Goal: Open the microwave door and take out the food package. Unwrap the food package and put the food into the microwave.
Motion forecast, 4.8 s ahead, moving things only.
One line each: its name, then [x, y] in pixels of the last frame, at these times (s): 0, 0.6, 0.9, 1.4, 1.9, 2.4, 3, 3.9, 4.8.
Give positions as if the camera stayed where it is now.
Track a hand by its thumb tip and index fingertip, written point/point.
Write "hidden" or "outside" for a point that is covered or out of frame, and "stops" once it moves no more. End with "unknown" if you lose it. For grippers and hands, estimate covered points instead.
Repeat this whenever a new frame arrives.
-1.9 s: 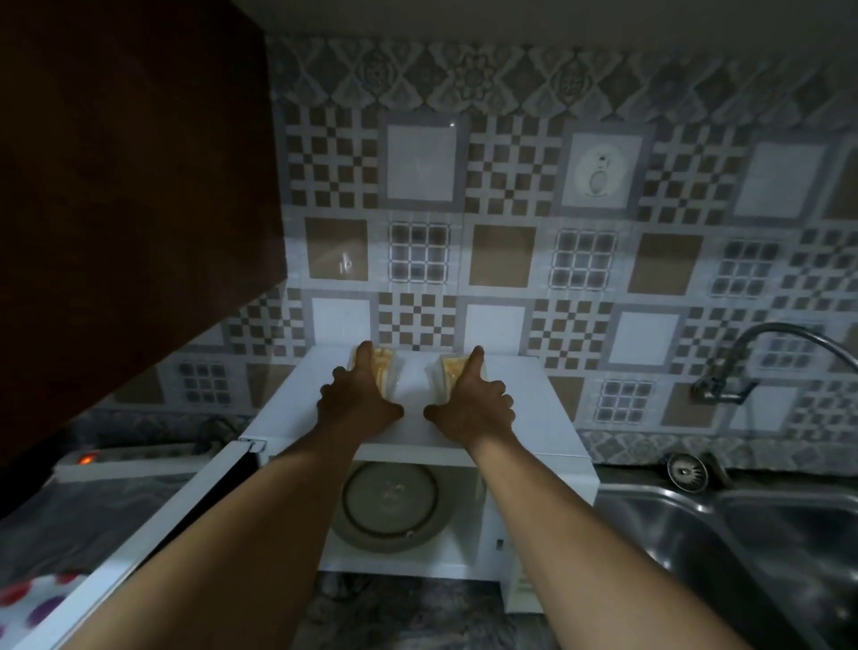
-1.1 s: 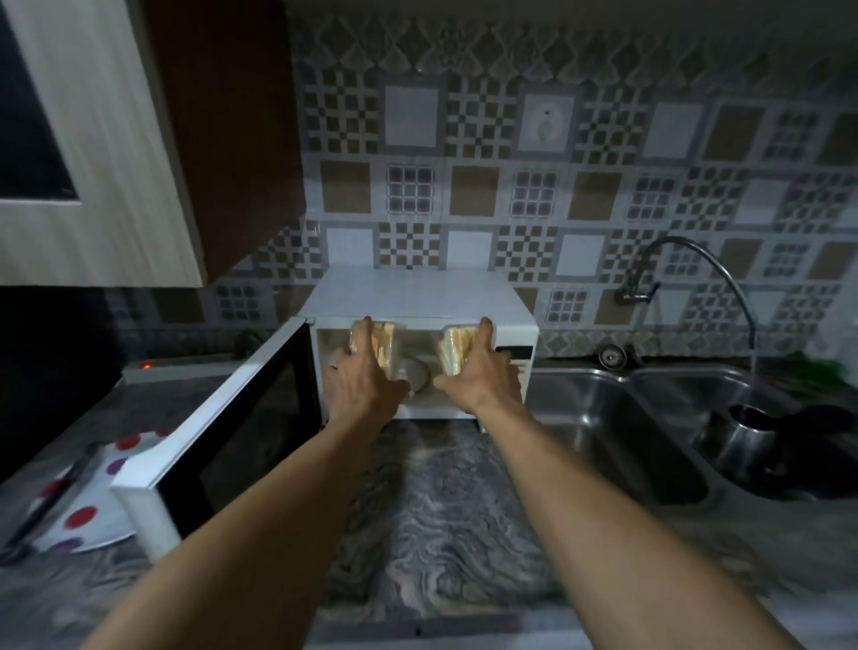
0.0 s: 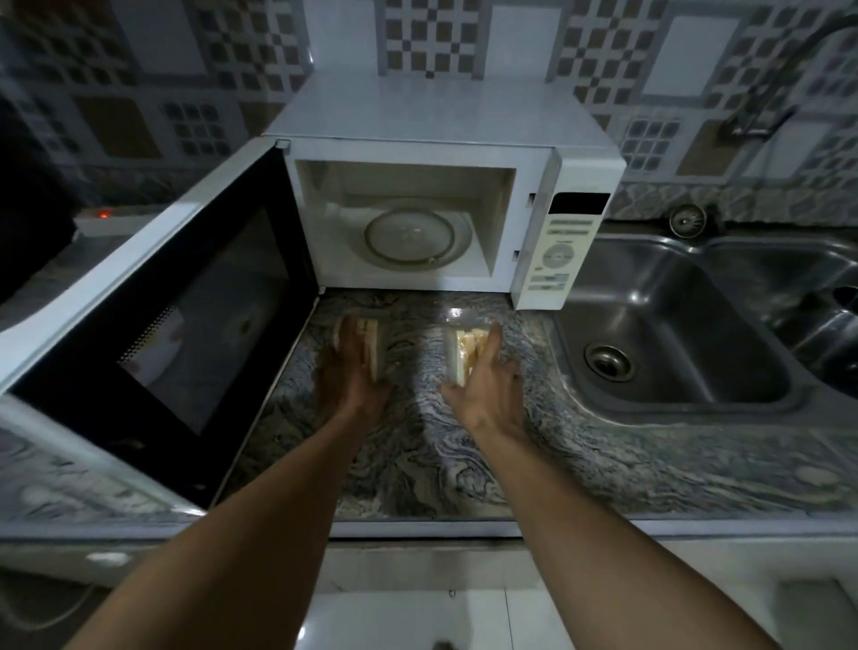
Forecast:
clear plastic sandwich container: [466, 348] [470, 357] [476, 367] [477, 370] [480, 363] [479, 358] [478, 321] [485, 349] [479, 358]
triangular sandwich: [468, 348] [471, 359] [478, 368] [482, 371] [485, 370] [485, 370] [475, 347] [534, 351] [501, 257]
left hand: [390, 379]/[343, 314] [405, 384]/[373, 334] [443, 422]/[450, 427] [458, 428]/[461, 431] [452, 420]/[455, 434] [462, 347]/[467, 286] [478, 293]/[475, 263] [471, 323]/[479, 281] [439, 357]/[435, 326]
right hand: [441, 384]/[500, 323] [454, 386]/[492, 330] [485, 420]/[478, 409] [509, 412]/[491, 408] [508, 387]/[489, 368] [513, 324]/[505, 316] [455, 360]/[480, 366] [516, 361]/[533, 377] [494, 273]/[512, 282]

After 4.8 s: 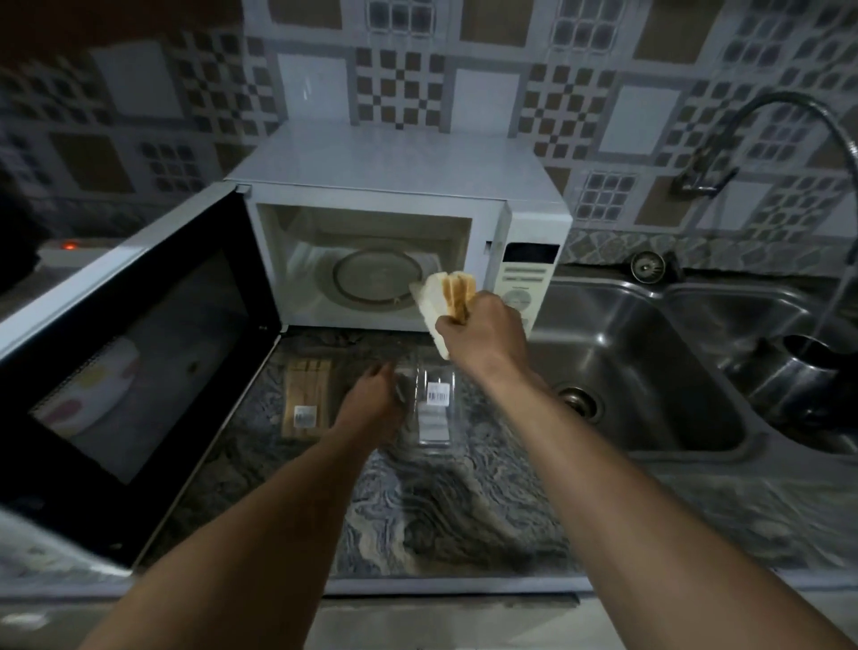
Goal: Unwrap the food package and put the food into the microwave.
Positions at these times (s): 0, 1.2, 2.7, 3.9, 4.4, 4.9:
clear plastic sandwich container: [307, 398] [307, 398] [310, 398] [305, 376] [313, 356] [311, 351]
triangular sandwich: [446, 303] [403, 260] stops
triangular sandwich: [307, 397] [307, 397] [307, 397] [307, 397] [308, 386] [304, 373]
left hand: [395, 397]/[394, 365] [395, 370]/[392, 355] [266, 455]/[274, 454] [273, 377]/[275, 340] [274, 321]/[282, 308] [263, 332]/[275, 310]
right hand: [444, 317]/[461, 326] [396, 262]/[410, 263] [324, 442]/[324, 436] [309, 350]/[318, 355] [324, 380]/[317, 395] [333, 379]/[331, 381]

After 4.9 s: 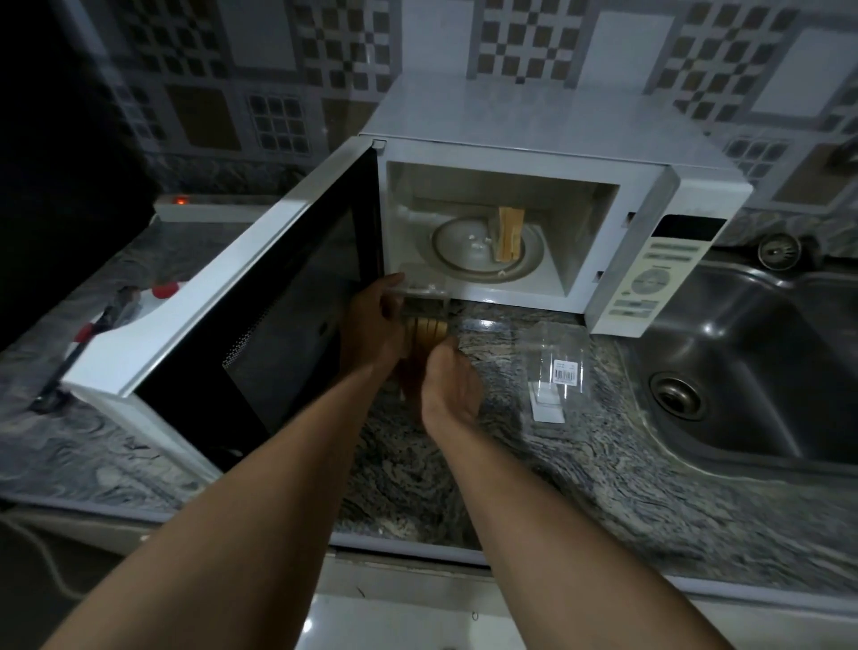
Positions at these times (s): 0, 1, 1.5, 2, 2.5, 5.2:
clear plastic sandwich container: [422, 322] [407, 344] [399, 356] [399, 356] [399, 356] [424, 363]
triangular sandwich: [422, 344] [511, 306] [512, 242] [480, 224] [479, 223] [479, 237]
left hand: [388, 299]/[398, 276] [441, 348]/[451, 321] [482, 359]/[489, 340] [490, 351]/[493, 329] [489, 349]/[491, 323] unknown
right hand: [456, 353]/[447, 354] [490, 325]/[533, 321] [492, 257]/[520, 253] [468, 237]/[476, 224] [466, 239]/[479, 229] [447, 400]/[436, 391]

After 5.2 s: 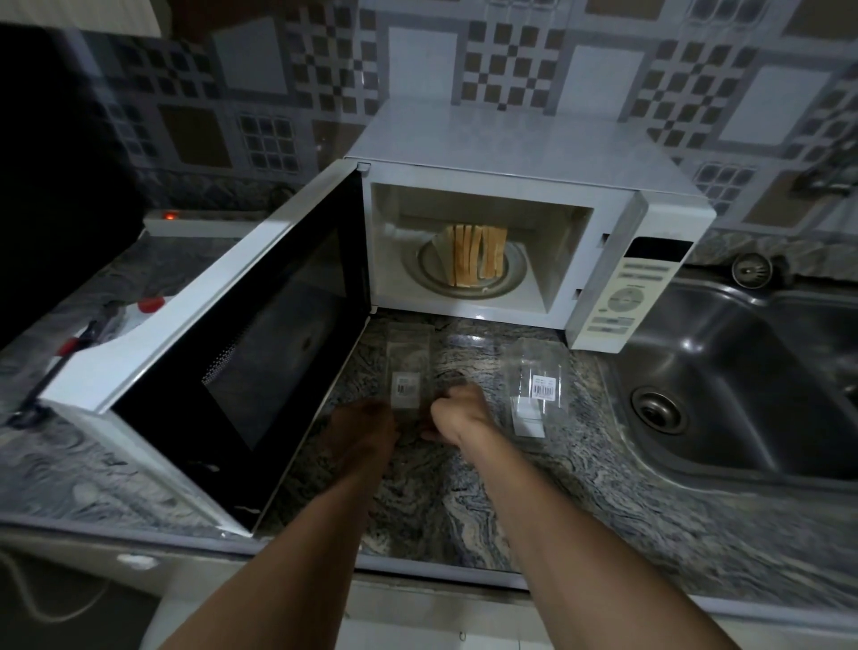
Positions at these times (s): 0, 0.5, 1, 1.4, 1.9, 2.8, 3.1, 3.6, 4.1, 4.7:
right hand: [429, 415]/[419, 406] [429, 414]/[432, 415] [461, 387]/[464, 401] [543, 382]/[561, 350] [551, 435]/[557, 426] [559, 439]/[554, 436] [559, 445]/[557, 440] [571, 417]/[581, 412] [493, 414]/[567, 359] [494, 425]/[565, 358]

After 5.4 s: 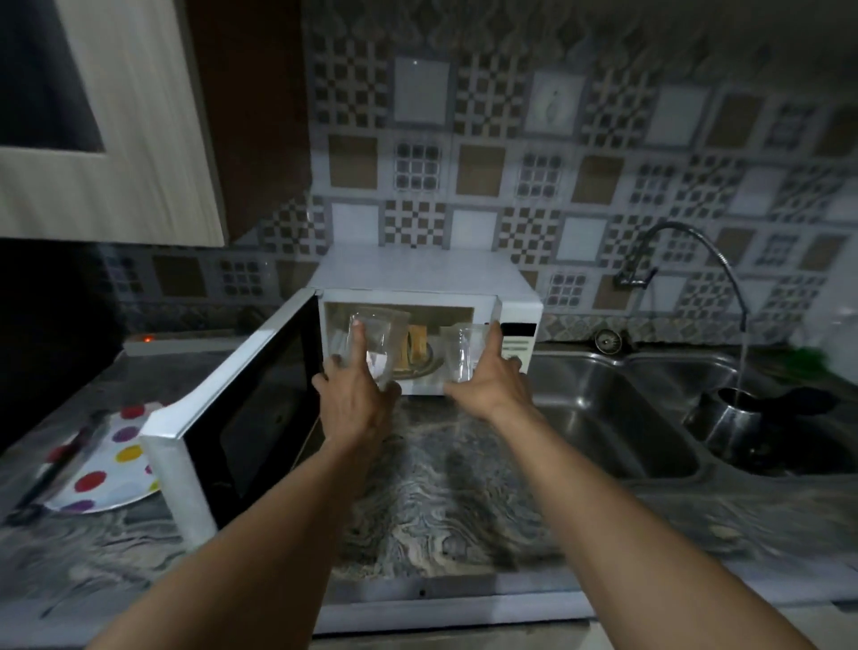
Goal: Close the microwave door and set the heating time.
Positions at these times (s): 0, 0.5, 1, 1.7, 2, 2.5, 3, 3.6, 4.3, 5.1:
clear plastic sandwich container: [465, 351] [463, 266] [446, 265] [444, 254] [450, 259] stops
clear plastic sandwich container: [377, 342] [378, 262] [390, 259] stops
white microwave door with dark window: [257, 415] [257, 415] [257, 415] [257, 415] [257, 415] [258, 425] [259, 435] [285, 446] [371, 384] [401, 351]
left hand: [395, 381]/[355, 321] [400, 288]/[364, 234] [408, 273]/[375, 233] [419, 262]/[377, 230] [417, 247]/[374, 220] [353, 279]/[329, 265] [268, 314]/[271, 329] [291, 321]/[302, 315] [377, 316]/[371, 291] [423, 301]/[392, 275]
right hand: [441, 387]/[500, 319] [447, 289]/[495, 235] [432, 273]/[470, 235] [428, 260]/[465, 228] [434, 254]/[468, 224] [390, 270]/[420, 252] [284, 339]/[317, 335] [256, 407]/[300, 351] [405, 343]/[423, 315] [449, 303]/[459, 275]

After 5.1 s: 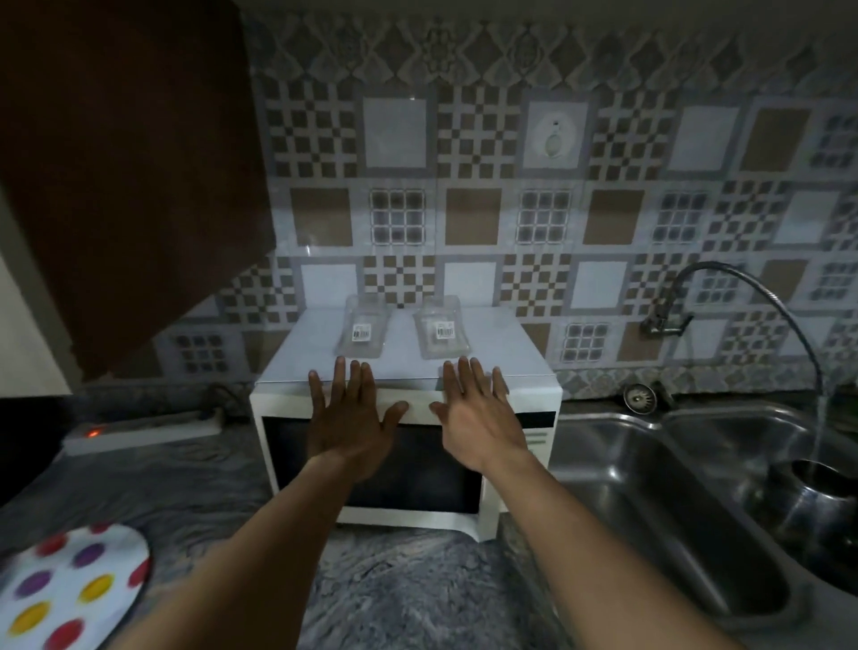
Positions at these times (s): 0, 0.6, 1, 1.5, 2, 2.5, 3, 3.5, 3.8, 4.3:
left hand: [402, 399]/[364, 360] [405, 390]/[372, 367] [406, 387]/[372, 372] [403, 385]/[372, 377] [404, 408]/[382, 369] [471, 539]/[444, 501] [477, 563]/[459, 524] stops
right hand: [437, 399]/[450, 357] [438, 394]/[447, 379] [441, 394]/[447, 384] [445, 387]/[447, 386] [449, 408]/[456, 367] [537, 466]/[557, 416] [529, 461]/[542, 448] [524, 461]/[541, 445] [525, 484]/[542, 449] [523, 480]/[542, 452]

